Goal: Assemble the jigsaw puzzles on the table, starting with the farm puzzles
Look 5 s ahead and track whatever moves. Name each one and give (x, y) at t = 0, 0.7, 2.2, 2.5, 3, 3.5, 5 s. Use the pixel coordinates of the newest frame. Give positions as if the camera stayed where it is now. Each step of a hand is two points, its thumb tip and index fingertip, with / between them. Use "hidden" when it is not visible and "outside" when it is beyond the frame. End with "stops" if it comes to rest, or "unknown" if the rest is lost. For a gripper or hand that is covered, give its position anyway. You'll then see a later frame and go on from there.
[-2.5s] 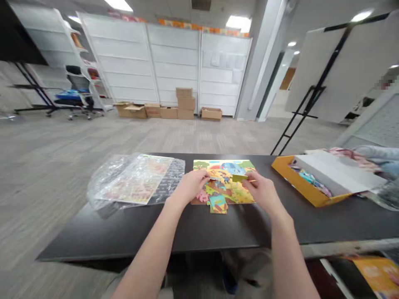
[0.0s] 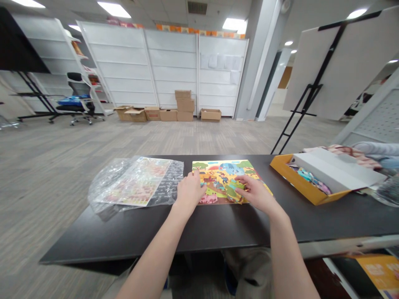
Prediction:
left hand: (203, 184)/(199, 174) (202, 187)/(199, 174) (199, 181)/(201, 175) (200, 182)/(199, 174) (206, 175)/(205, 168) (201, 167)/(203, 167) (219, 174)/(210, 165)

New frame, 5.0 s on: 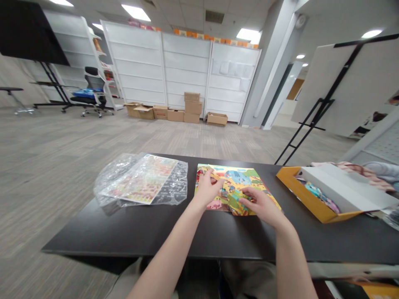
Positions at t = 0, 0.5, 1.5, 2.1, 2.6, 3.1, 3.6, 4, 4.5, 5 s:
clear plastic bag with white print: (173, 183) (173, 183) (173, 183) (173, 183) (173, 183) (170, 184) (180, 192) (182, 193) (186, 196) (188, 198)
bunch of green and yellow puzzle pieces: (238, 202) (241, 203) (235, 191) (225, 186) (209, 182) (203, 185) (191, 196) (179, 202) (184, 199) (184, 199)
puzzle section with tree and giraffe: (214, 178) (213, 178) (214, 184) (217, 186) hidden hidden hidden hidden hidden hidden
left hand: (225, 179)/(217, 169) (215, 175)/(213, 174) (218, 185)/(214, 177) (232, 196)/(225, 182) (192, 194)/(194, 181) (158, 194)/(162, 196) (185, 183)/(187, 184) (188, 181)/(190, 180) (193, 179)/(194, 180) (194, 179)/(196, 179)
right hand: (239, 199)/(239, 194) (241, 199)/(241, 196) (240, 187)/(237, 186) (231, 182)/(231, 178) (214, 177)/(219, 174) (208, 179)/(214, 177) (191, 189)/(194, 186) (179, 195)/(180, 188) (230, 193)/(231, 186) (227, 196)/(228, 184)

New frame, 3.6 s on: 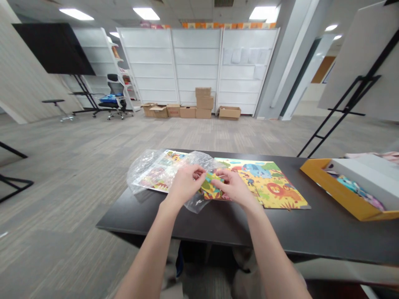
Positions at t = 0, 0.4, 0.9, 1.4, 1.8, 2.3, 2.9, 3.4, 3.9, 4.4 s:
clear plastic bag with white print: (201, 183) (203, 183) (206, 186) (208, 188) (207, 188) (209, 187) (199, 186) stops
bunch of green and yellow puzzle pieces: (212, 186) (200, 191) (205, 187) stops
small cluster of yellow puzzle pieces: (247, 178) (247, 178) (246, 180) (249, 181) (243, 186) (217, 185) hidden hidden hidden hidden
left hand: (204, 175)/(206, 176) (207, 172)/(209, 172) (211, 171)/(212, 172) (213, 171)/(214, 172) (211, 175)/(213, 176) (213, 171)/(214, 173) (268, 205)/(266, 196) (270, 202)/(266, 195) (269, 205)/(272, 187) (266, 207)/(267, 190)
right hand: (211, 180)/(212, 178) (199, 186)/(199, 179) (248, 186)/(249, 178) (245, 188)/(246, 176) (243, 183)/(244, 185) (220, 189)/(217, 179) (276, 187)/(272, 187) (279, 189)/(276, 189) (290, 199)/(295, 193) (289, 198)/(295, 188)

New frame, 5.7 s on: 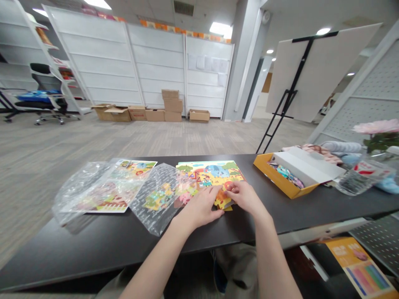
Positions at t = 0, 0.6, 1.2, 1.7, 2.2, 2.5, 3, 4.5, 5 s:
clear plastic bag with white print: (157, 198) (157, 198) (157, 198) (157, 198) (157, 198) (157, 198) (157, 198) (157, 198) (166, 197)
orange lion puzzle section: (224, 198) (224, 200) (228, 196) (227, 196) (226, 193) (230, 197) (230, 197) (209, 195) (184, 193)
left hand: (222, 211)/(225, 189) (227, 217)/(223, 199) (223, 214)/(224, 202) (219, 213)/(217, 198) (215, 207)/(214, 194) (214, 208)/(214, 195) (215, 208)/(213, 193) (203, 205)/(208, 181) (168, 186)/(171, 181)
right hand: (226, 192)/(230, 194) (226, 195)/(229, 198) (235, 195)/(240, 192) (234, 199)/(237, 189) (235, 199)/(237, 188) (233, 194)/(236, 187) (237, 208)/(239, 198) (212, 189)/(216, 187) (185, 189)/(193, 188)

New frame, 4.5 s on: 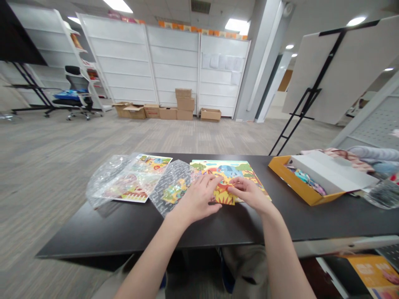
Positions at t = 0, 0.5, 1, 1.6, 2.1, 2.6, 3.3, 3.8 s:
clear plastic bag with white print: (173, 190) (182, 192) (181, 191) (175, 191) stops
orange lion puzzle section: (224, 194) (200, 190) (191, 187) (177, 190) stops
blue elephant puzzle section: (230, 171) (230, 171) (230, 171) (230, 171) (230, 171) (241, 179) stops
green corner puzzle piece: hidden (245, 168) (245, 168) (245, 168) (245, 168) (258, 175) (259, 177) (260, 178)
left hand: (217, 203)/(223, 180) (185, 182)/(187, 177) (182, 180)/(187, 175) (235, 203)/(228, 194) (242, 203)/(233, 190) (246, 209)/(241, 197) stops
right hand: (227, 188)/(231, 187) (201, 186)/(207, 186) (197, 186)/(194, 184) (252, 188)/(255, 188) (254, 189)/(257, 191) (268, 192)/(270, 191) (262, 193)/(265, 192) (262, 197)/(266, 197)

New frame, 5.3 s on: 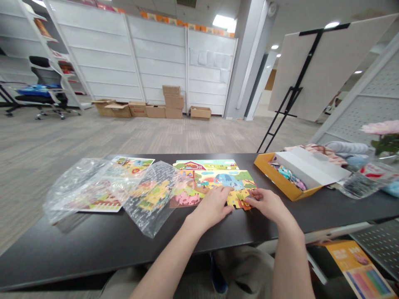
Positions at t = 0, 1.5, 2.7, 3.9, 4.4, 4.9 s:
bunch of orange and yellow puzzle pieces: (240, 199) (240, 198) (216, 186) (213, 189) (209, 185) (210, 185)
green corner puzzle piece: (244, 176) (244, 176) (244, 176) (246, 179) (246, 179) (253, 183)
left hand: (233, 208)/(234, 191) (234, 207)/(235, 192) (221, 179)/(216, 173) (212, 189)/(211, 181) (209, 186)/(206, 177) (210, 187)/(208, 177)
right hand: (246, 199)/(249, 200) (245, 194)/(248, 195) (237, 198)/(247, 192) (254, 183)/(256, 186) (244, 186)/(253, 180) (256, 187)/(258, 184)

